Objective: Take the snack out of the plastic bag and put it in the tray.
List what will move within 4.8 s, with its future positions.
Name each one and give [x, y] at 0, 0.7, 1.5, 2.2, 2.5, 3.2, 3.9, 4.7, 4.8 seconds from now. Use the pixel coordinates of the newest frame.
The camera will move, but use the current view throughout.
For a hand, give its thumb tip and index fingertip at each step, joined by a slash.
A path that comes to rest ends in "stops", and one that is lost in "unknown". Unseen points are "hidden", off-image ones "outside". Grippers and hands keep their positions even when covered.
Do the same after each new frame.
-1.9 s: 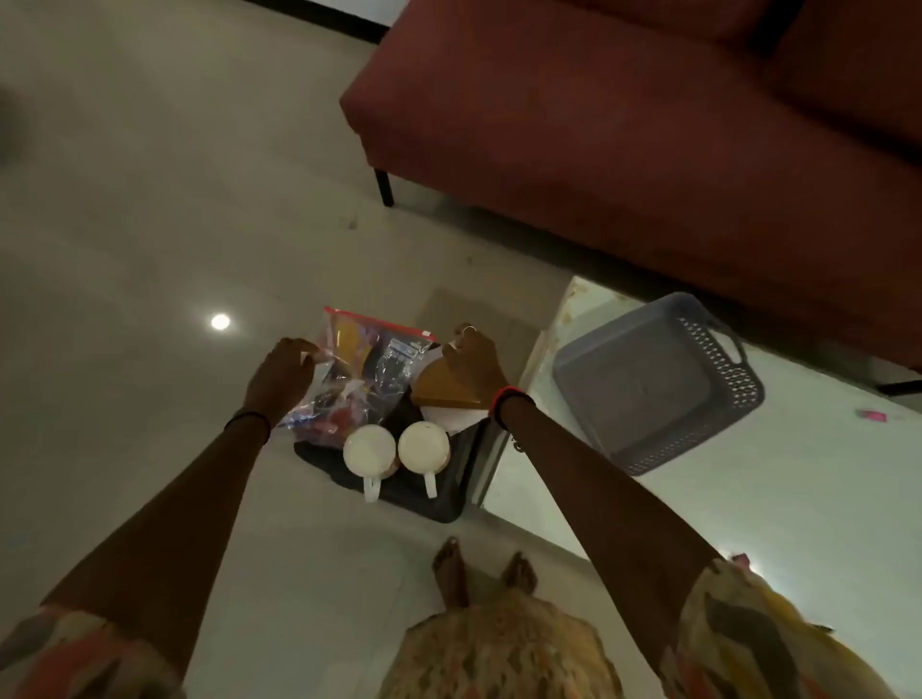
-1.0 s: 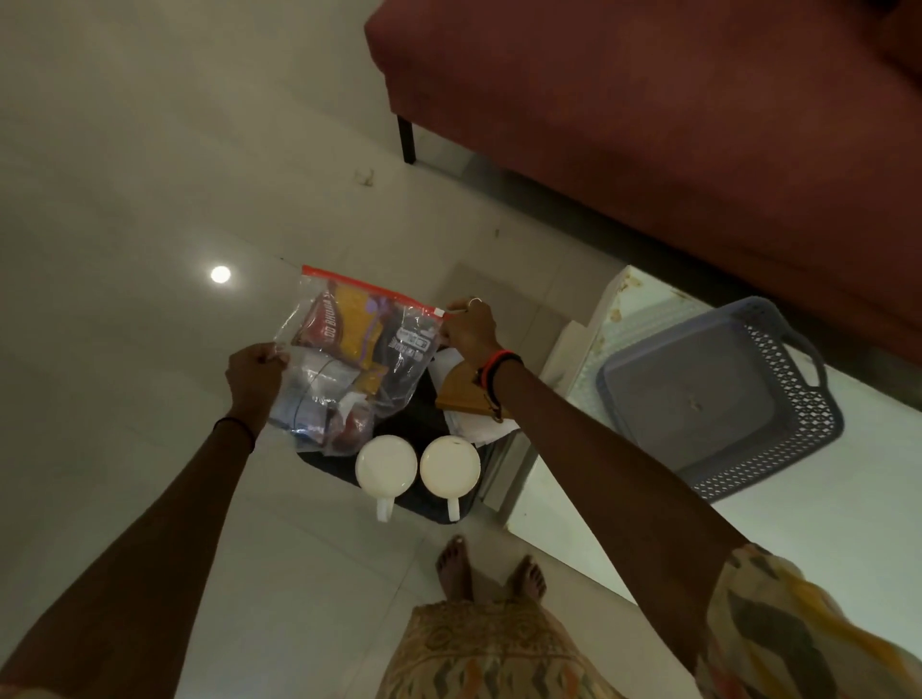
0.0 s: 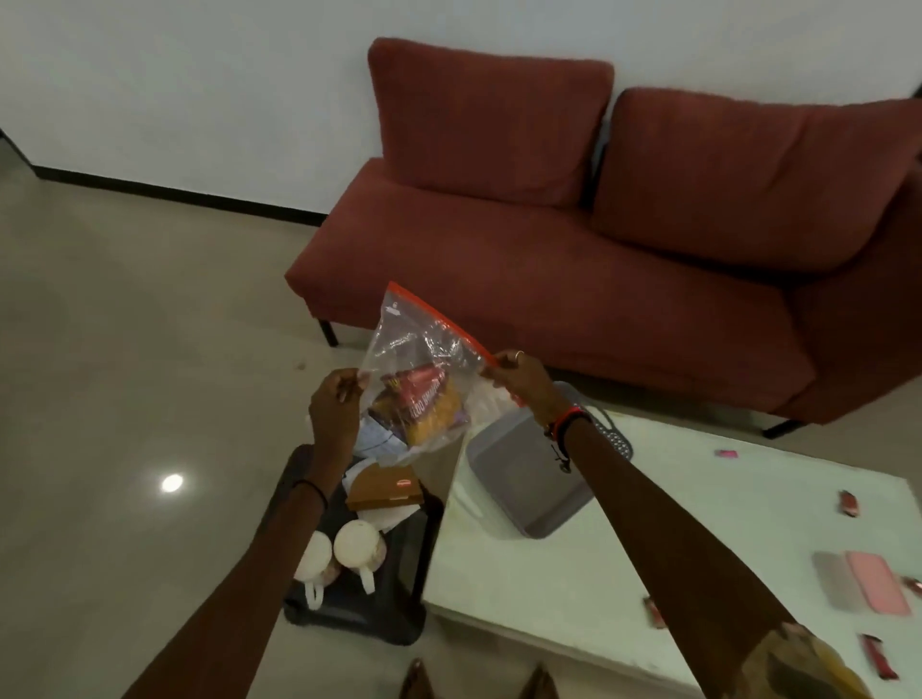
clear zip bag with red seal: [421, 378] [681, 447] [731, 452] [690, 449] [693, 454] [722, 490] [734, 483] [753, 447] [745, 446]
red and yellow snack packet: [421, 399] [667, 468] [745, 472] [690, 468] [704, 473] [724, 508] [728, 502] [755, 466] [747, 465]
left hand: [369, 380]/[367, 378] [607, 432]/[603, 429] [720, 389]/[712, 380] [680, 381]/[674, 376] [620, 383]/[615, 380] [777, 433]/[759, 431] [740, 439]/[721, 441] [680, 486]/[658, 492] [682, 474]/[669, 476]
right hand: [489, 374]/[493, 370] [722, 405]/[713, 397] [760, 406]/[748, 398] [800, 491]/[793, 482] [808, 453]/[801, 445] [788, 437]/[769, 430] [809, 413]/[793, 405] [810, 369]/[798, 365] [798, 371]/[788, 368]

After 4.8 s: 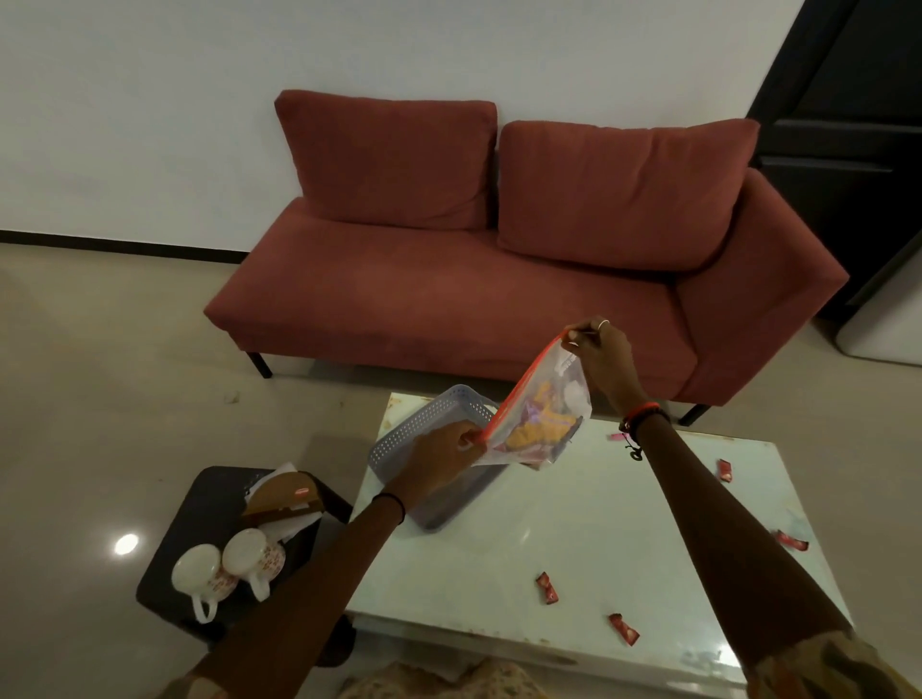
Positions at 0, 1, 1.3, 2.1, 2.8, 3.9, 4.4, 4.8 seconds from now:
clear zip bag with red seal: [539, 408] [443, 461] [438, 442] [408, 424] [391, 376] [389, 384] [404, 397] [422, 415]
red and yellow snack packet: [542, 424] [436, 482] [418, 452] [401, 453] [414, 323] [493, 434] stops
red and yellow snack packet: hidden hidden hidden hidden [392, 374] [383, 387] [395, 398] [408, 422]
silver and black snack packet: hidden hidden hidden hidden hidden hidden [397, 412] [411, 433]
left hand: [487, 437]/[484, 442] [422, 399]/[423, 403] [416, 403]/[418, 396] [397, 382]/[401, 380] [391, 329]/[392, 335] [376, 355]/[377, 358] [391, 375]/[391, 377] [411, 395]/[411, 394]
right hand: [574, 340]/[567, 338] [484, 465]/[469, 462] [434, 435]/[418, 424] [406, 439]/[406, 437] [450, 324]/[447, 321] [513, 419]/[517, 425] [465, 341]/[466, 349] [426, 427]/[414, 424]

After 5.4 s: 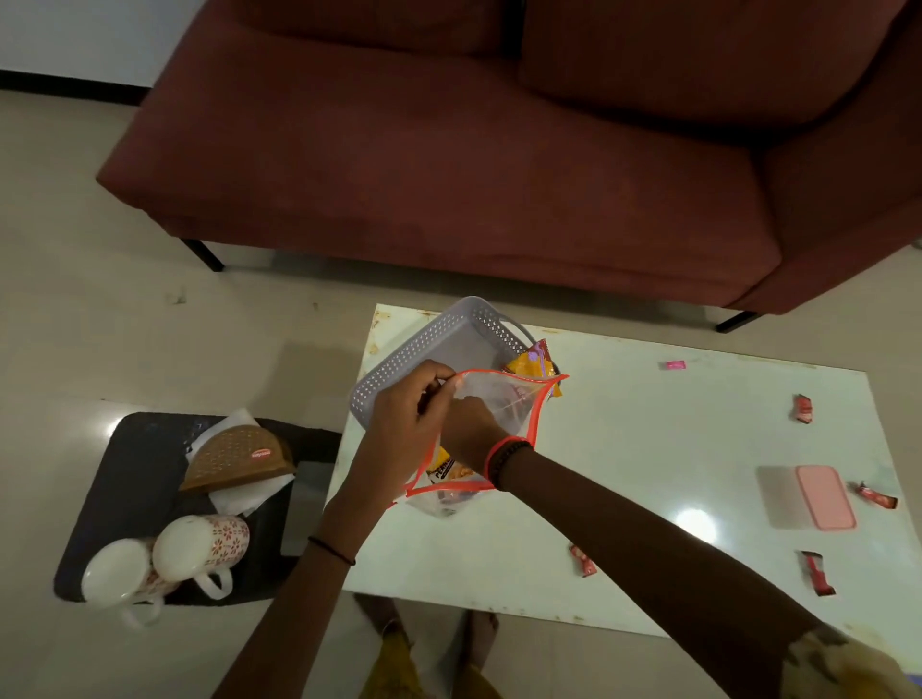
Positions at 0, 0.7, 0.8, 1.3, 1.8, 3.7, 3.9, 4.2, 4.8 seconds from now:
clear zip bag with red seal: [483, 435] [410, 352] [402, 340] [385, 307] [387, 314] hidden [473, 429] [414, 434] [369, 388]
red and yellow snack packet: [439, 458] [474, 255] [512, 230] [496, 329] stops
silver and black snack packet: [455, 471] [412, 371] [394, 363] [381, 337] [387, 341] hidden hidden [420, 407] [490, 268]
left hand: [450, 381]/[449, 374] [391, 297]/[392, 302] [384, 293]/[383, 298] [365, 275]/[367, 279] [367, 280]/[368, 282] unknown
right hand: [448, 417]/[448, 424] [510, 246]/[500, 239] [542, 227]/[536, 221] [509, 322]/[507, 327] [522, 303]/[514, 304] unknown

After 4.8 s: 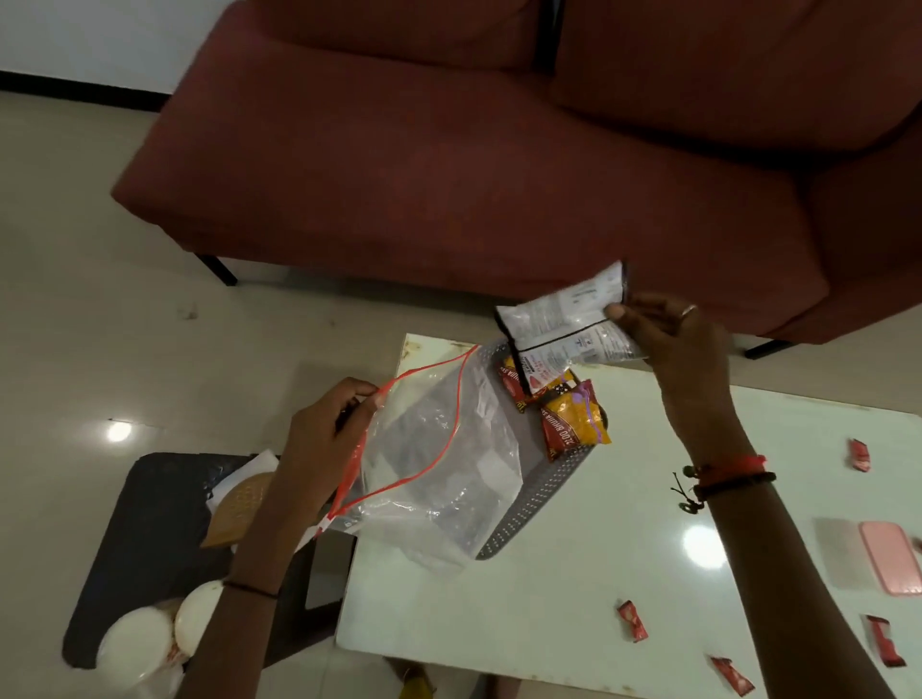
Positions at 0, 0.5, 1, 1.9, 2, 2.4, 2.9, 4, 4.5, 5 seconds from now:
clear zip bag with red seal: [429, 461] [401, 440] [408, 440] [417, 467] [416, 469] [421, 470] [425, 473] [429, 465] [428, 473] [466, 490]
red and yellow snack packet: [573, 418] [573, 418] [573, 418] [573, 418] [573, 418] [566, 402] [566, 398] [571, 391] stops
silver and black snack packet: [568, 329] [547, 417] [539, 423] [539, 423] [537, 427] [525, 427] [525, 427] [545, 417] [544, 416] [548, 422]
left hand: [374, 397]/[378, 395] [352, 385]/[357, 389] [359, 386]/[366, 389] [359, 423]/[367, 419] [358, 422]/[364, 421] [361, 426]/[368, 421] [368, 428]/[373, 429] [375, 419]/[386, 418] [373, 427]/[379, 427] [442, 465]/[454, 471]
right hand: [602, 314]/[611, 303] [566, 402]/[570, 399] [577, 403]/[571, 409] [548, 417]/[589, 396] [547, 419]/[585, 397] [563, 407]/[572, 394] [584, 400]/[594, 381] [561, 416]/[571, 396] [552, 403]/[563, 391] [482, 500]/[500, 449]

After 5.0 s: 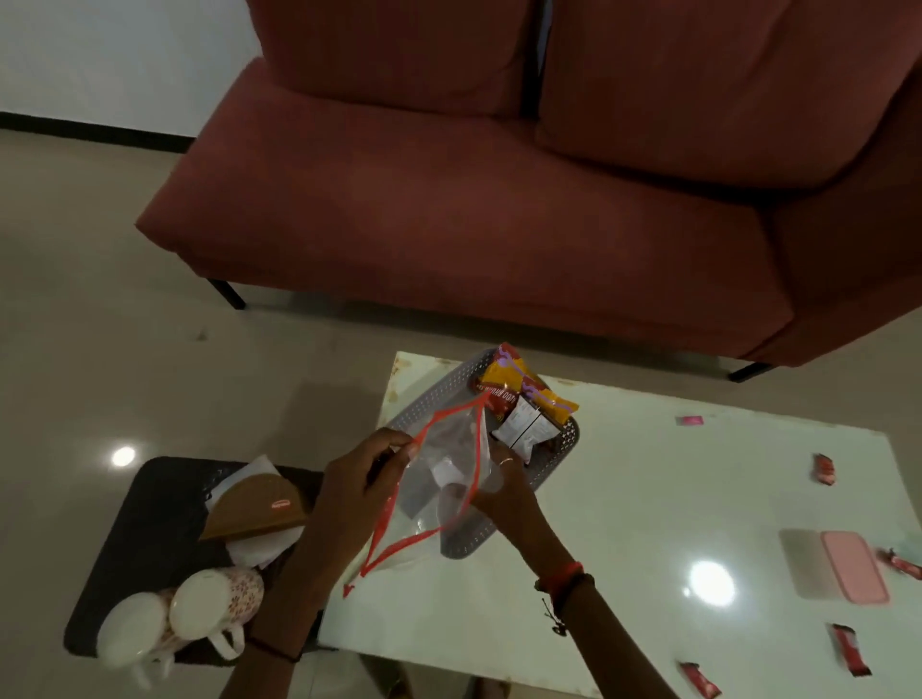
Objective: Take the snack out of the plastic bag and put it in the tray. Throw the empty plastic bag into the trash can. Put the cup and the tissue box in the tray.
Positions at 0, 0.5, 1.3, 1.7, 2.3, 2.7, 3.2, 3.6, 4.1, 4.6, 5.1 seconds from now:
clear zip bag with red seal: [435, 478] [497, 531] outside outside outside outside outside outside outside outside hidden
left hand: [408, 448]/[418, 453] [443, 555]/[425, 503] outside outside outside outside outside outside outside [598, 661]/[604, 625] [272, 697]/[281, 657]
right hand: [450, 489]/[470, 446] [594, 508]/[544, 476] outside outside outside outside outside outside outside [752, 643]/[750, 596] [453, 608]/[461, 566]

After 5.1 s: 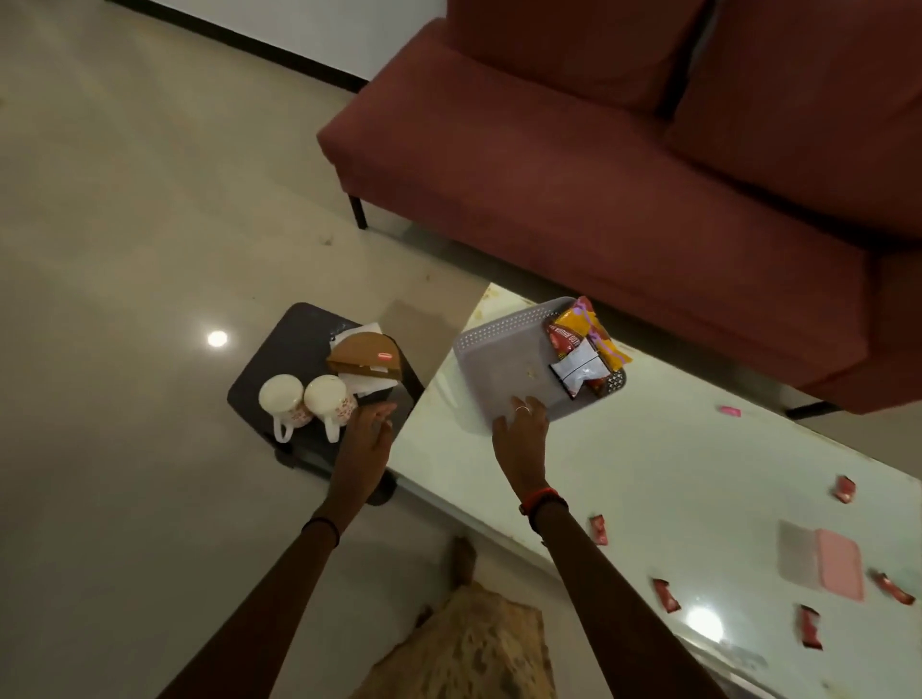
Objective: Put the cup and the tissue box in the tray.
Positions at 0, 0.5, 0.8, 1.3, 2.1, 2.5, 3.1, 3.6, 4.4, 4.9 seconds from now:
white floral mug: [284, 398] [284, 398] [280, 395] [290, 403] [289, 405] [311, 385] [486, 318] [527, 337] [534, 334] [533, 329]
white floral mug: [330, 398] [330, 398] [330, 398] [325, 395] [348, 395] [405, 382] [535, 363] [537, 382] [552, 372] [555, 366]
left hand: [383, 423]/[391, 407] [332, 396]/[331, 386] [304, 388]/[286, 377] [306, 388]/[270, 378] [304, 388]/[272, 382] [333, 368]/[304, 361] [507, 318]/[484, 295] [539, 348]/[525, 320] [548, 325]/[533, 318] [508, 304]/[502, 298]
right hand: [503, 418]/[513, 402] [425, 379]/[435, 363] [362, 386]/[375, 374] [304, 416]/[329, 372] [327, 406]/[359, 373] [387, 386]/[427, 359] [512, 360]/[551, 352] [517, 382]/[554, 371] [531, 372]/[568, 362] [531, 363]/[580, 345]

